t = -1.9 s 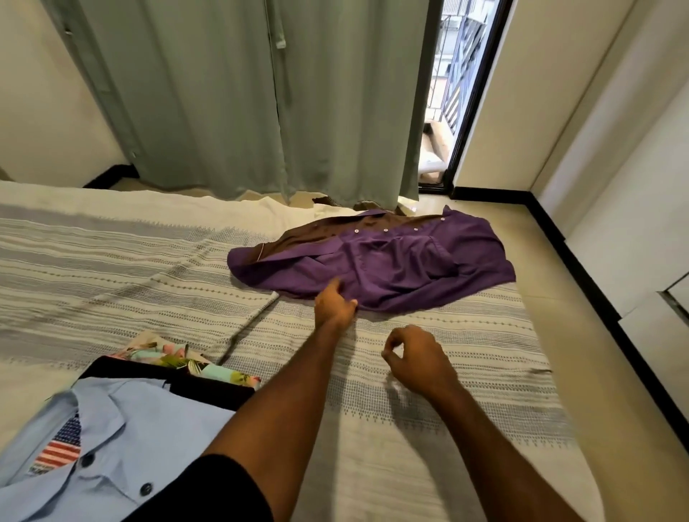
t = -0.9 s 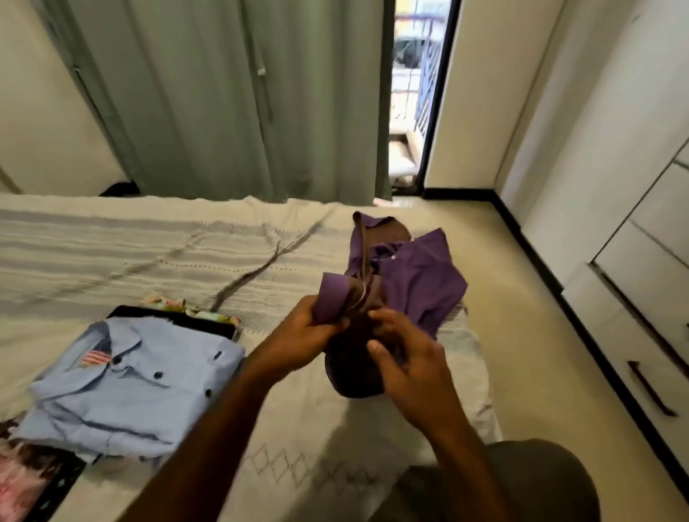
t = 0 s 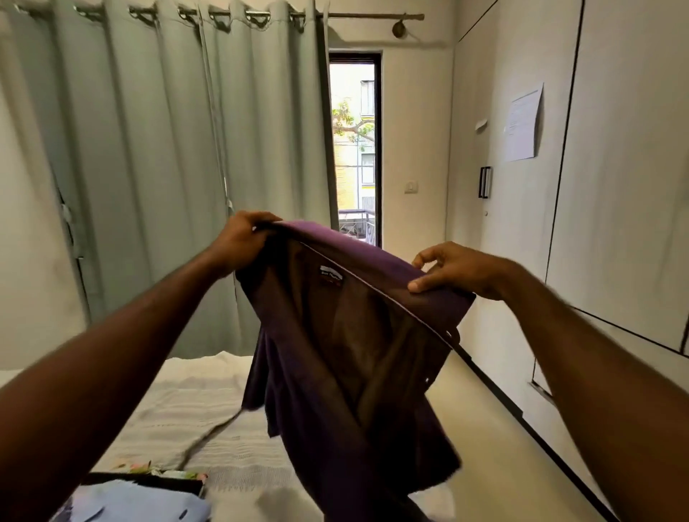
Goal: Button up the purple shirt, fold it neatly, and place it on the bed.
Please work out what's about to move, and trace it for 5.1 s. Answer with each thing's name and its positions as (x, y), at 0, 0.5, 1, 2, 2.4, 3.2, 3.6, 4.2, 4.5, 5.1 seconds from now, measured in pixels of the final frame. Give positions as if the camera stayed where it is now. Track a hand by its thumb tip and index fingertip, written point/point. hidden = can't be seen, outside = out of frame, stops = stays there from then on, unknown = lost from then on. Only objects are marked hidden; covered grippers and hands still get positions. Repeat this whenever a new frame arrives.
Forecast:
purple button-up shirt: (353, 371) (363, 372) (349, 386) (311, 368) (323, 437) (345, 459) (342, 460) (340, 464) stops
left hand: (269, 234)/(282, 227) (261, 260)/(253, 248) (248, 233)/(253, 236) (198, 252)/(202, 263) (340, 471)/(342, 445) (369, 515)/(351, 494) (369, 517)/(348, 502) (361, 512)/(339, 505) (365, 513)/(354, 490) (363, 517)/(346, 500)
right hand: (410, 287)/(411, 282) (470, 282)/(458, 259) (451, 304)/(445, 288) (398, 246)/(407, 266) (348, 464)/(351, 456) (373, 516)/(392, 489) outside/(385, 491) outside/(395, 507) stops

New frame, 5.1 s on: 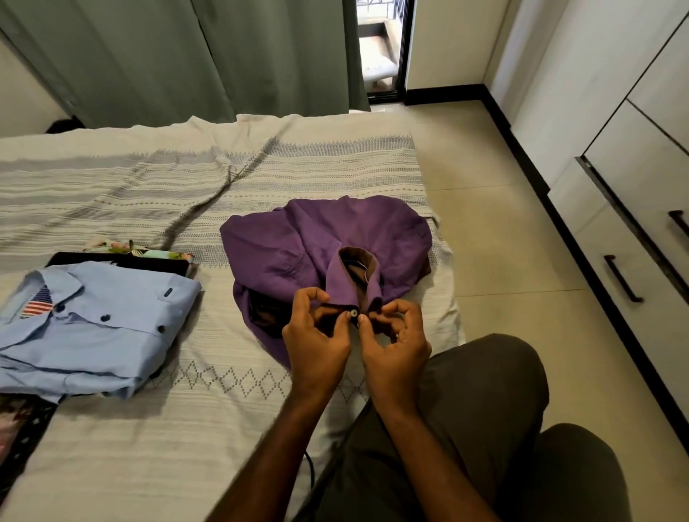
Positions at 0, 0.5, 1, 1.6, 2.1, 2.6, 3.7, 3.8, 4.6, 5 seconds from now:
purple button-up shirt: (323, 264) (321, 266) (320, 263) (324, 252) (330, 257) (333, 252) (324, 273) (332, 270) (327, 266) (332, 259)
left hand: (349, 311)/(328, 298) (348, 314)/(328, 299) (352, 319)/(315, 298) (410, 289)/(422, 284) (399, 295)/(405, 294) (395, 280)/(399, 299) (348, 157)/(348, 140) (336, 183)/(337, 177) (357, 287)/(353, 286) (339, 273)/(342, 282)
right hand: (362, 316)/(381, 308) (361, 318)/(379, 308) (350, 321)/(382, 307) (399, 312)/(409, 289) (409, 303)/(412, 289) (403, 313)/(394, 293) (374, 232)/(379, 243) (376, 257)/(377, 267) (390, 289)/(388, 290) (395, 268)/(393, 279)

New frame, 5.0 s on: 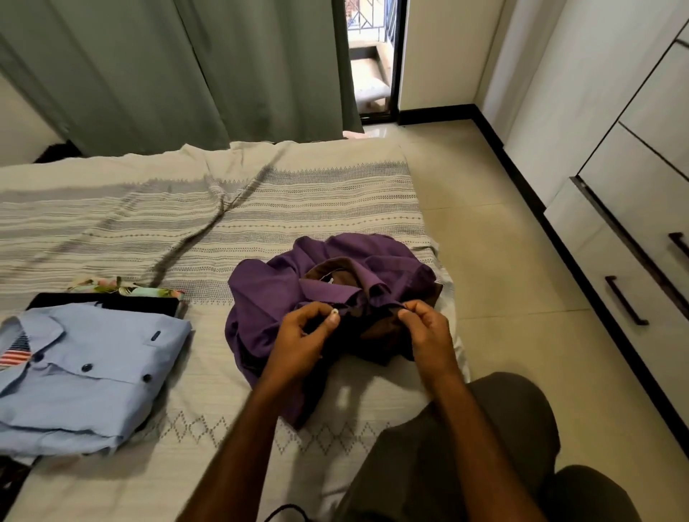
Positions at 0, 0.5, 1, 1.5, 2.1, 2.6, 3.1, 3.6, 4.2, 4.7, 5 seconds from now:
purple button-up shirt: (328, 301) (330, 286) (324, 306) (325, 307) (325, 309) (323, 308) (327, 308) (330, 319) (325, 320) (331, 276) (321, 293)
left hand: (336, 316)/(340, 326) (303, 198)/(303, 190) (360, 335)/(365, 329) (360, 335)/(363, 335) (363, 346)/(371, 347) (355, 343)/(366, 339) (341, 355)/(338, 359) (309, 328)/(323, 320) (298, 319)/(303, 318) (299, 155)/(306, 171) (352, 313)/(355, 327)
right hand: (395, 309)/(394, 322) (406, 172)/(406, 180) (375, 333)/(374, 331) (376, 346)/(371, 334) (365, 351)/(367, 339) (366, 340)/(363, 328) (393, 333)/(394, 325) (423, 332)/(427, 334) (437, 305)/(434, 307) (422, 137)/(423, 140) (376, 307)/(377, 315)

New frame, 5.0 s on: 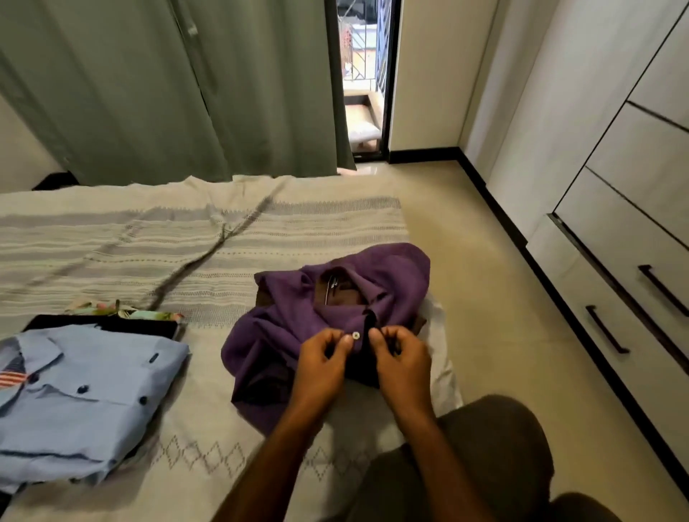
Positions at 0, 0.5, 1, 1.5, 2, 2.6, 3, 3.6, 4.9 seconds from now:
purple button-up shirt: (321, 317) (329, 331) (329, 335) (331, 336) (331, 334) (331, 334) (331, 334) (333, 335) (348, 347)
left hand: (350, 336)/(353, 350) (351, 363)/(351, 369) (354, 369)/(359, 373) (359, 378)/(359, 380) (352, 372)/(350, 377) (357, 371)/(362, 376) (355, 370)/(358, 388) (359, 374)/(360, 391) (328, 356)/(322, 368)
right hand: (373, 331)/(374, 339) (368, 372)/(371, 366) (373, 380)/(370, 368) (363, 383)/(365, 372) (361, 381)/(360, 373) (363, 380)/(363, 376) (363, 380)/(363, 380) (372, 375)/(371, 375) (401, 381)/(400, 380)

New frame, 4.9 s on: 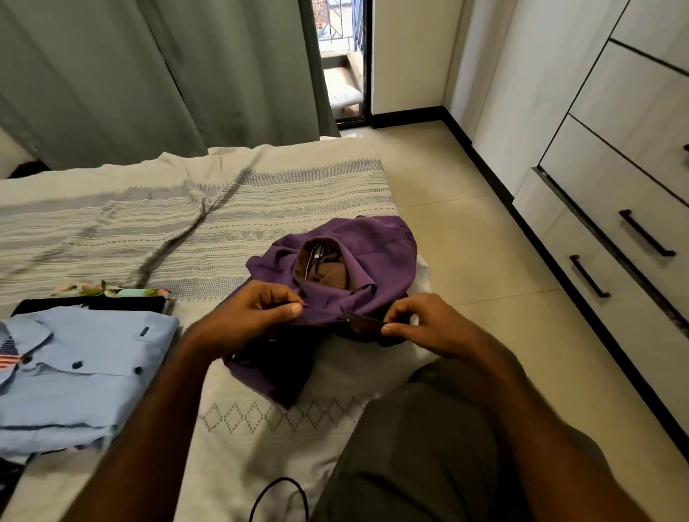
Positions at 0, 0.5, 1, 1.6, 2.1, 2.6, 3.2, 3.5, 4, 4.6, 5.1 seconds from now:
purple button-up shirt: (328, 299) (311, 295) (325, 212) (337, 257) (336, 261) (335, 262) (335, 262) (335, 262) (334, 263) (335, 267) (340, 267)
left hand: (307, 307)/(304, 320) (281, 280)/(274, 288) (299, 177)/(297, 180) (337, 317)/(340, 317) (341, 318)/(343, 322) (341, 320)/(344, 325) (341, 326)/(342, 325) (337, 322)/(342, 326) (335, 324)/(340, 320) (318, 297)/(304, 315) (292, 276)/(280, 286)
right hand: (383, 328)/(382, 328) (394, 284)/(402, 292) (350, 172)/(356, 184) (349, 323)/(349, 322) (353, 323)/(352, 321) (353, 329)/(350, 319) (351, 326)/(351, 328) (350, 327)/(349, 328) (342, 340)/(347, 316) (381, 303)/(387, 312) (416, 286)/(414, 282)

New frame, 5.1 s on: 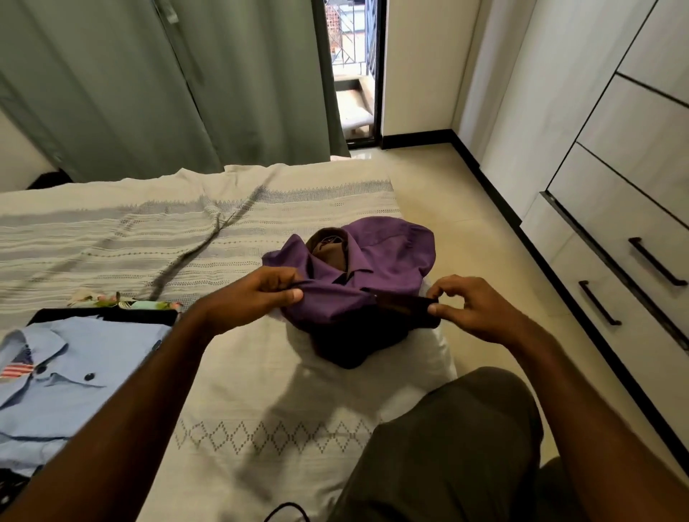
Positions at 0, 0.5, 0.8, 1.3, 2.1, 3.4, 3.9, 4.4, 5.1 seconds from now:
purple button-up shirt: (353, 288) (343, 266) (348, 281) (344, 291) (346, 294) (345, 296) (345, 299) (350, 296) (342, 287)
left hand: (306, 296)/(295, 306) (306, 209)/(315, 206) (342, 285)/(342, 277) (338, 322)/(344, 311) (353, 334)/(353, 336) (348, 346)/(348, 340) (341, 335)/(346, 341) (329, 253)/(335, 265) (363, 308)/(358, 308)
right hand: (428, 309)/(426, 306) (429, 181)/(432, 186) (360, 294)/(362, 294) (361, 336)/(362, 332) (363, 340)/(361, 340) (355, 347)/(355, 350) (348, 357)/(350, 341) (363, 316)/(364, 309) (378, 318)/(391, 313)

